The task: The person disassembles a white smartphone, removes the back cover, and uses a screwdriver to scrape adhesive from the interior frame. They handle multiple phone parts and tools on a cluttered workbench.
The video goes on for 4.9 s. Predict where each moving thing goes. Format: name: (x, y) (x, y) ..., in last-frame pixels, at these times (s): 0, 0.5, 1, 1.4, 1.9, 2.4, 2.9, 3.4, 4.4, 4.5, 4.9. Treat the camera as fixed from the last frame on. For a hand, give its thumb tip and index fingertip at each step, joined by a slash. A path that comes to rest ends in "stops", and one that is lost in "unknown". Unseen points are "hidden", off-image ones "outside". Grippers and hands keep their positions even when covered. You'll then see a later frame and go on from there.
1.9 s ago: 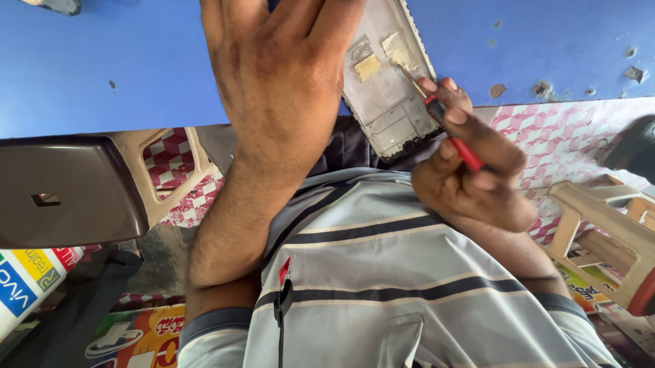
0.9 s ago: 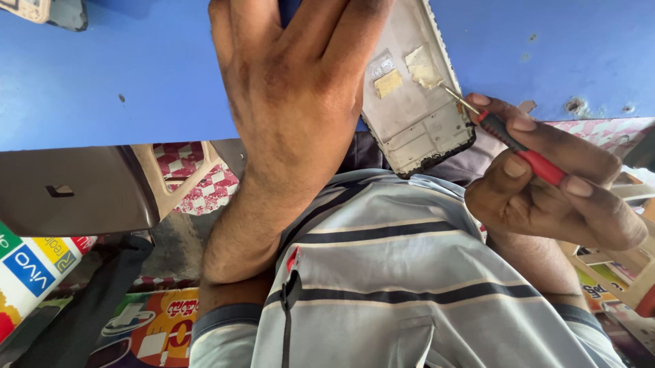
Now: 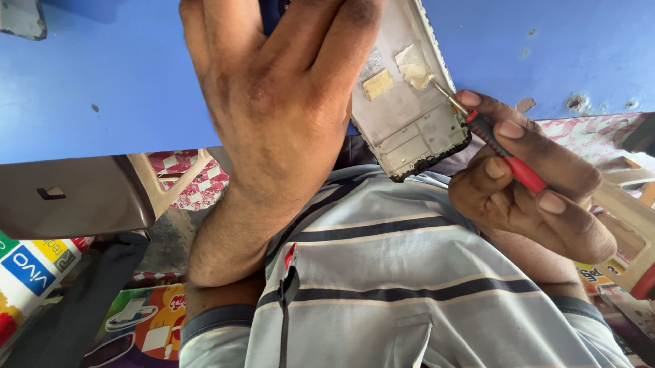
red and black screwdriver: (496, 145) (498, 142) (512, 121) (633, 105) (517, 126) (506, 128) (487, 143) (495, 129) (531, 95) (530, 93) (550, 112)
phone display frame with flex cable: (394, 80) (396, 76) (399, 78) (403, 72) (400, 73) (405, 67) (404, 69) (407, 67) (410, 60) stops
larger cream adhesive tape piece: (413, 66) (413, 66) (413, 66) (413, 66) (413, 66) (413, 66) (413, 66) (413, 66) (425, 54) (422, 53) (426, 57)
left hand: (335, 28)/outside (328, 28)/outside (330, 32)/outside (333, 28)/outside (357, 17)/outside (366, 8)/outside (370, 5)/outside outside outside outside (380, 11)/outside
right hand: (511, 155)/(544, 192) (503, 142)/(521, 166) (521, 128)/(545, 91) (622, 132)/(613, 82) (527, 133)/(603, 119) (507, 139)/(548, 119) (533, 170)/(490, 128) (490, 148)/(515, 116) (528, 100)/(616, 71) (536, 96)/(600, 77) (548, 118)/(597, 93)

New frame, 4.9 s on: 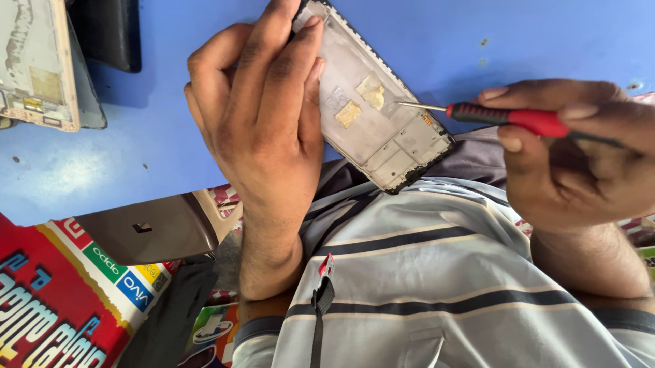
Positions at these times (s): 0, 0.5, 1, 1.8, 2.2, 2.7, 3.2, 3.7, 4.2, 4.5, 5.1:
red and black screwdriver: (507, 118) (466, 157) (445, 154) (449, 146) (444, 141) (442, 122) (489, 164) (473, 149) (458, 149) (450, 148) (455, 139)
larger cream adhesive tape piece: (372, 91) (376, 90) (372, 90) (372, 86) (370, 85) (383, 77) (377, 85) (383, 80) (376, 80) (369, 81) (371, 77)
left hand: (324, 62)/(314, 30) (324, 69)/(319, 28) (322, 72)/(313, 28) (318, 68)/(323, 24) (320, 69)/(322, 27) (318, 71)/(322, 32) (311, 69)/(319, 32) (314, 70)/(325, 31) (307, 71)/(317, 40) (306, 72)/(315, 41) (309, 76)/(316, 43)
right hand: (507, 123)/(548, 94) (470, 180)/(482, 167) (461, 172)/(457, 152) (446, 143)/(457, 146) (445, 138)/(458, 140) (444, 125)/(451, 103) (488, 172)/(486, 141) (477, 150)/(474, 131) (460, 154)/(465, 140) (453, 155)/(455, 138) (459, 143)/(466, 134)

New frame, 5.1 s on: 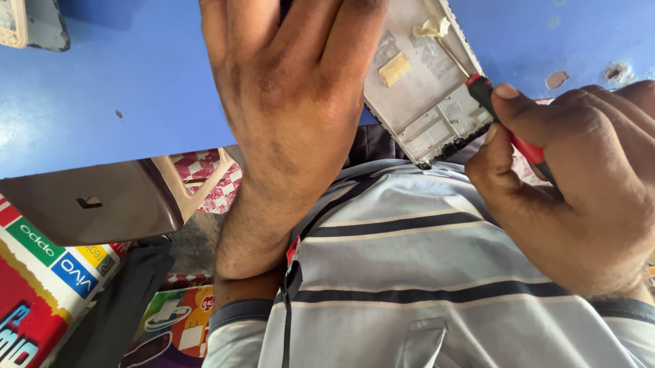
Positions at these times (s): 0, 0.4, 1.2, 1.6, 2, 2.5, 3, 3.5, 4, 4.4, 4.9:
red and black screwdriver: (498, 116) (498, 103) (523, 122) (498, 114) (508, 105) (502, 101) (486, 95) (483, 116) (506, 118) (497, 118) (494, 111)
larger cream adhesive tape piece: (431, 29) (429, 19) (424, 23) stops
left hand: (348, 25)/outside (338, 26)/outside (343, 23)/outside (346, 19)/outside (351, 16)/outside (353, 14)/outside (355, 13)/outside (358, 15)/outside (358, 10)/outside (359, 12)/outside (354, 13)/outside
right hand: (499, 122)/(517, 110) (503, 93)/(517, 88) (520, 127)/(529, 113) (500, 105)/(505, 94) (499, 107)/(502, 101) (506, 102)/(507, 95) (496, 96)/(497, 95) (502, 110)/(500, 112) (524, 124)/(527, 121) (507, 121)/(507, 117) (489, 117)/(489, 122)

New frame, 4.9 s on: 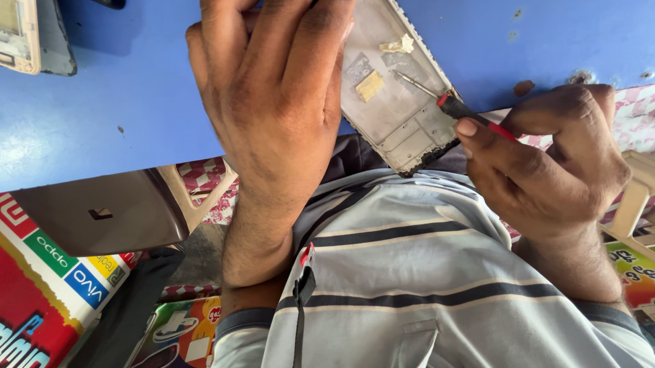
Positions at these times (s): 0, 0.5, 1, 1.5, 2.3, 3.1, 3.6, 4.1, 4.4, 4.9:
red and black screwdriver: (473, 119) (473, 110) (468, 108) (483, 120) (473, 97) (484, 111) (535, 61) (548, 58) (552, 46) (562, 47)
phone display frame with flex cable: (382, 78) (382, 80) (382, 78) (383, 77) (389, 74) (383, 87) (358, 82) stops
larger cream adhesive tape piece: (398, 45) (396, 47) (407, 40) (409, 42) (413, 26) (375, 66) (174, 104) (141, 79) stops
left hand: (337, 35)/outside (339, 40)/(344, 0) (327, 37)/(341, 1) (325, 49)/(337, 3) (342, 55)/outside (366, 95)/(357, 40) (230, 85)/(182, 66) (158, 83)/(117, 78) (154, 92)/(129, 99) (377, 161)/(389, 141)
right hand: (469, 124)/(467, 129) (476, 121)/(483, 102) (480, 116)/(476, 102) (492, 122)/(493, 104) (487, 106)/(488, 86) (490, 119)/(508, 86) (548, 87)/(548, 48) (579, 82)/(557, 46) (590, 72)/(561, 45) (602, 76)/(577, 47)

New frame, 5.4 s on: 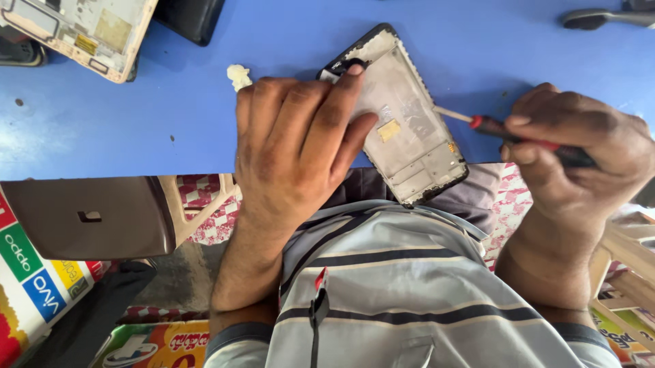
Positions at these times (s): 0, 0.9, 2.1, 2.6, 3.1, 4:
red and black screwdriver: (514, 134) (472, 165) (472, 174) (470, 183) (466, 181) (461, 156)
phone display frame with flex cable: (397, 118) (409, 116) (409, 110) (410, 108) (411, 109) (416, 100)
smaller yellow adhesive tape piece: (389, 130) (389, 130) (402, 127) (401, 125) (401, 125) (402, 114)
left hand: (378, 116)/(356, 77) (391, 166)/(381, 86) (397, 147)/(376, 121) (395, 155)/(377, 119) (389, 146)/(378, 114) (396, 157)/(379, 111)
right hand: (511, 152)/(523, 129) (473, 165)/(484, 159) (471, 162)/(480, 160) (474, 175)/(481, 171) (464, 174)/(473, 169) (455, 150)/(470, 143)

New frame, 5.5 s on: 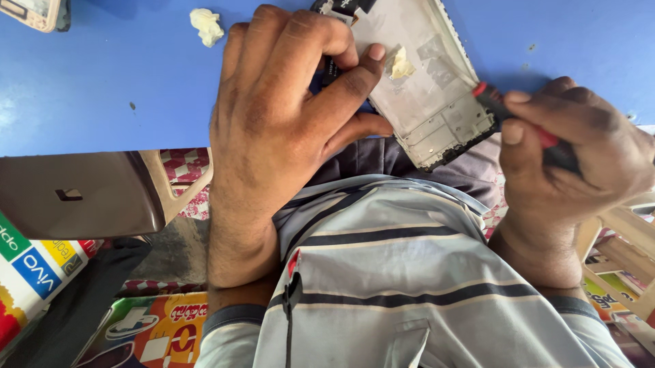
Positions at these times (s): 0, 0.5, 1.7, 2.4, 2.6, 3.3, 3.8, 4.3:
red and black screwdriver: (514, 121) (467, 122) (476, 118) (477, 120) (480, 120) (532, 108) (462, 129) (472, 119)
phone display frame with flex cable: (411, 70) (411, 71) (421, 67) (416, 66) (414, 66) (413, 63) (376, 89) (376, 89)
smaller yellow adhesive tape piece: (400, 64) (400, 69) (419, 56) (418, 64) (417, 69) (439, 53) (355, 101) hidden
left hand: (384, 130)/(371, 72) (382, 127)/(368, 71) (384, 113)/(361, 77) (379, 103)/(357, 76) (378, 103)/(356, 79) (378, 130)/(362, 68) (372, 130)/(366, 57) (353, 112)/(335, 101)
right hand: (487, 119)/(506, 112) (463, 118)/(478, 112) (474, 115)/(485, 113) (479, 115)/(489, 117) (483, 119)/(495, 119) (530, 125)/(538, 104) (445, 125)/(476, 107) (464, 122)/(489, 93)

